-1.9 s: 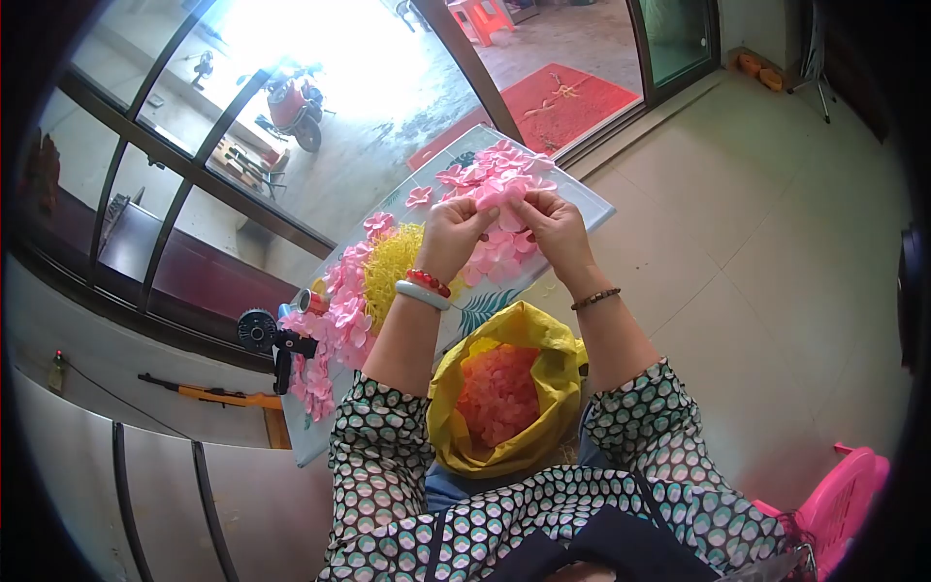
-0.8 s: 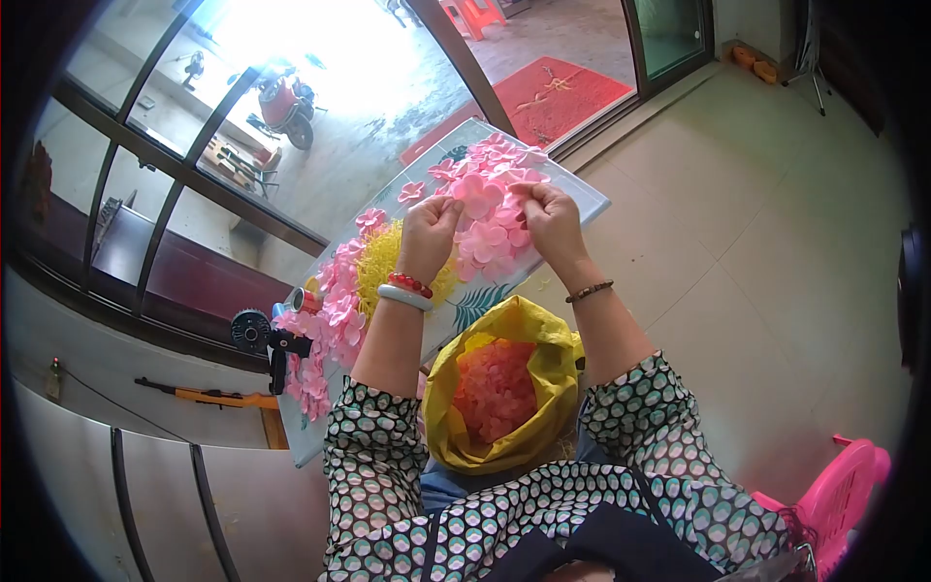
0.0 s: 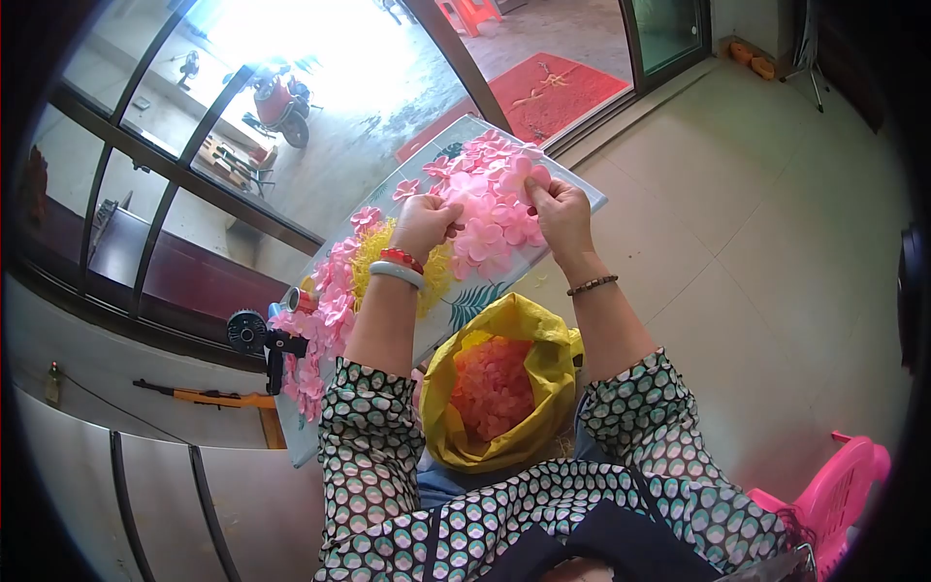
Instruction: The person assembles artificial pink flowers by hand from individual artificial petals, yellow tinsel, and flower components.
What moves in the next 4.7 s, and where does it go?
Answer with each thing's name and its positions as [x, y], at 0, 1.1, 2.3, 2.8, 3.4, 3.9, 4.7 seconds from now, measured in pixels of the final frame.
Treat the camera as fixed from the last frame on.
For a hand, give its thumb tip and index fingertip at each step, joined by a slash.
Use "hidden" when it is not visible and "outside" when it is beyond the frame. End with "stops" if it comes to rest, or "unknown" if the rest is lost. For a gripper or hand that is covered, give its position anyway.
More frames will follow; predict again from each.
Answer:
pink fabric petal piece: [521, 179] [506, 182] [503, 183] [490, 192] [490, 195] [510, 182] [497, 186]
left hand: [468, 197]/[456, 222] [469, 208]/[459, 224] [472, 183]/[462, 191] [481, 195]/[467, 212] [481, 183]/[476, 193] [487, 186]/[467, 175] [469, 186]/[454, 210]
right hand: [527, 176]/[522, 194] [520, 183]/[518, 190] [511, 187]/[510, 191] [497, 198]/[500, 201] [496, 194]/[503, 206] [506, 196]/[518, 175] [516, 186]/[519, 176]

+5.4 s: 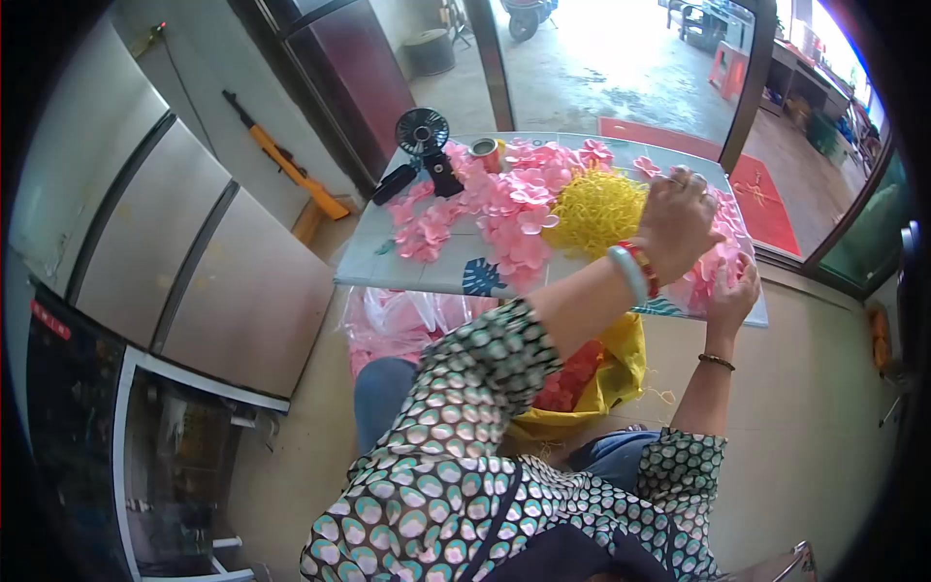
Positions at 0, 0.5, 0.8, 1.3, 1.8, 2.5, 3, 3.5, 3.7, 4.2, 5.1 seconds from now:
small stack of pink fabric petals: hidden hidden hidden hidden [410, 204] [402, 229] [399, 221] [416, 219] [411, 220] [418, 220] [412, 214]
left hand: [716, 238]/[705, 204] [440, 206]/[425, 199] [410, 206]/[406, 209] [448, 211]/[436, 208] [406, 202]/[398, 205] [395, 224]/[398, 229] [384, 225]/[388, 224] [402, 219]/[402, 227] [394, 221]/[394, 229] [407, 222]/[406, 222] [406, 220]/[404, 218]
right hand: [727, 261]/[743, 254] [613, 239]/[619, 221] [487, 276]/[496, 268] [485, 263]/[497, 258] [465, 250]/[465, 248] [470, 215]/[472, 203] [428, 243]/[428, 237] [428, 203]/[424, 204] [430, 198]/[423, 197] [441, 203]/[435, 193] [425, 211]/[425, 212]

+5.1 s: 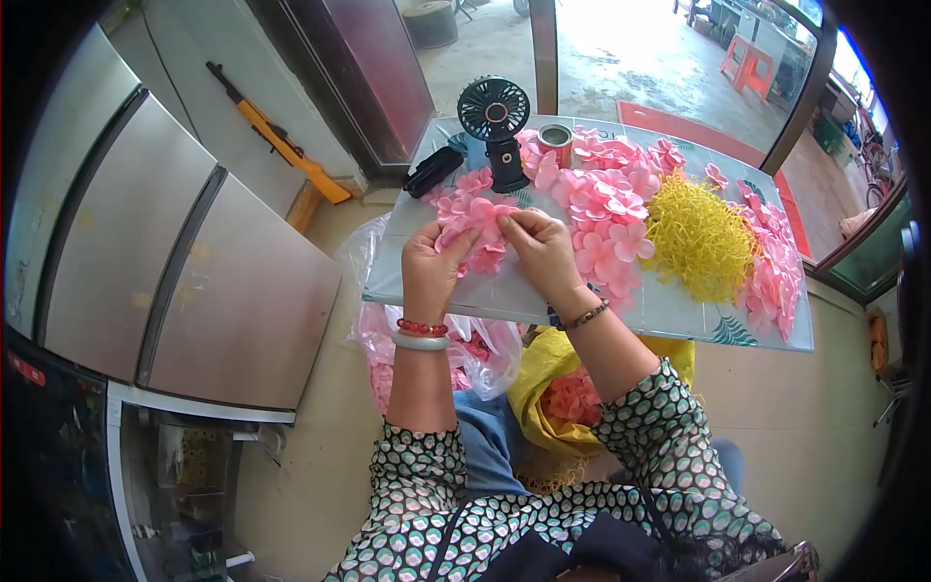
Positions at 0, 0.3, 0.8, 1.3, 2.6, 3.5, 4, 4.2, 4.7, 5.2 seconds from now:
small stack of pink fabric petals: [482, 221] [487, 218] [488, 215] [484, 216] [488, 215] [489, 215] [496, 215] [498, 217] [507, 215] [498, 214]
right hand: [501, 219]/[496, 219] [503, 216]/[500, 215] [499, 222]/[496, 225] [492, 227]/[491, 219] [498, 223]/[498, 220] [499, 221]/[499, 218] [509, 215]/[510, 216] [508, 215]/[509, 218] [509, 217]/[523, 174] [505, 217]/[497, 216]

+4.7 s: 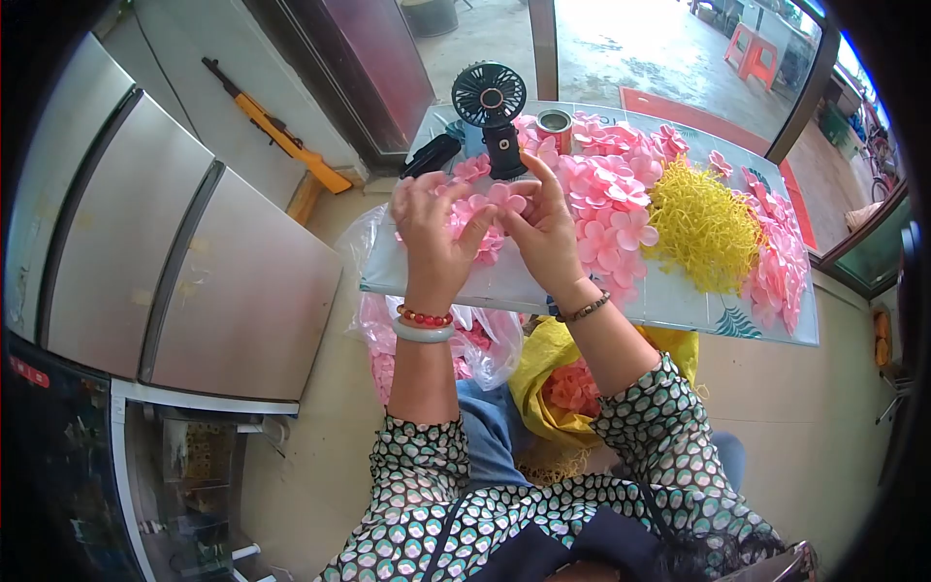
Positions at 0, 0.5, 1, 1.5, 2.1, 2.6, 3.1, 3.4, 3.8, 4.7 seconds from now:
small stack of pink fabric petals: [503, 202] [494, 202] [504, 195] [499, 203] [517, 188] [508, 193] [492, 197] [495, 197] [501, 195] [492, 198]
left hand: [486, 208]/[467, 196] [477, 208]/[469, 216] [463, 200]/[452, 212] [477, 209]/[472, 187] [466, 201]/[457, 202] [463, 197]/[453, 193] [471, 195]/[459, 204] [477, 196]/[460, 207] [496, 201]/[477, 187] [490, 208]/[474, 206]
right hand: [505, 205]/[520, 160] [502, 205]/[494, 204] [509, 200]/[496, 200] [502, 204]/[492, 206] [518, 193]/[508, 194] [512, 197]/[501, 195] [502, 205]/[491, 200] stops

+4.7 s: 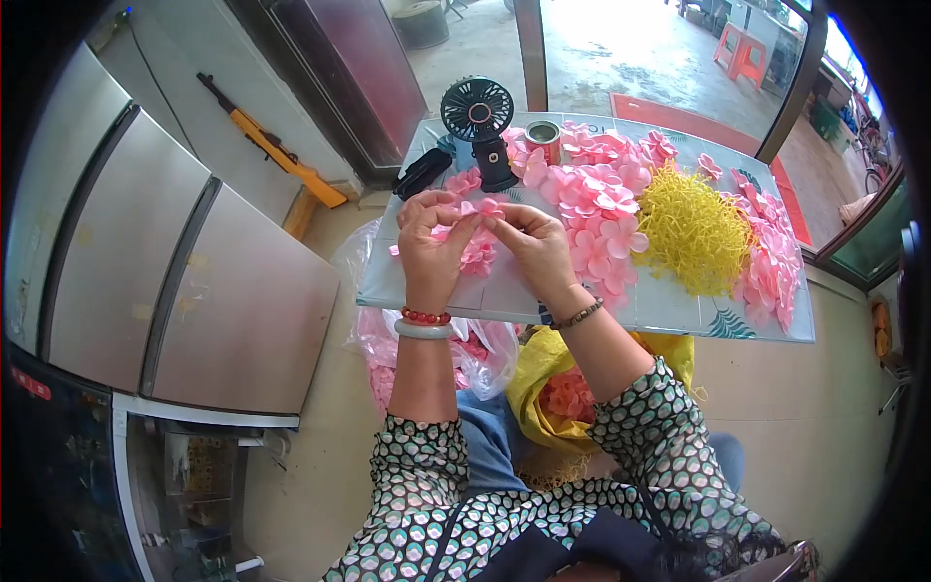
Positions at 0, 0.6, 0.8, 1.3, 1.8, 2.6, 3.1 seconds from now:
small stack of pink fabric petals: [482, 211] [484, 209] [487, 208] [511, 197] [492, 204] [491, 217] [487, 215]
left hand: [480, 221]/[464, 219] [478, 219]/[466, 216] [473, 217]/[455, 226] [467, 214]/[449, 225] [478, 218]/[472, 206] [455, 210]/[445, 225] [487, 220]/[474, 220]
right hand: [492, 213]/[487, 215] [493, 213]/[486, 212] [501, 212]/[493, 217] [514, 199]/[509, 221] [494, 213]/[497, 236] [508, 205]/[510, 228] [501, 207]/[516, 234]

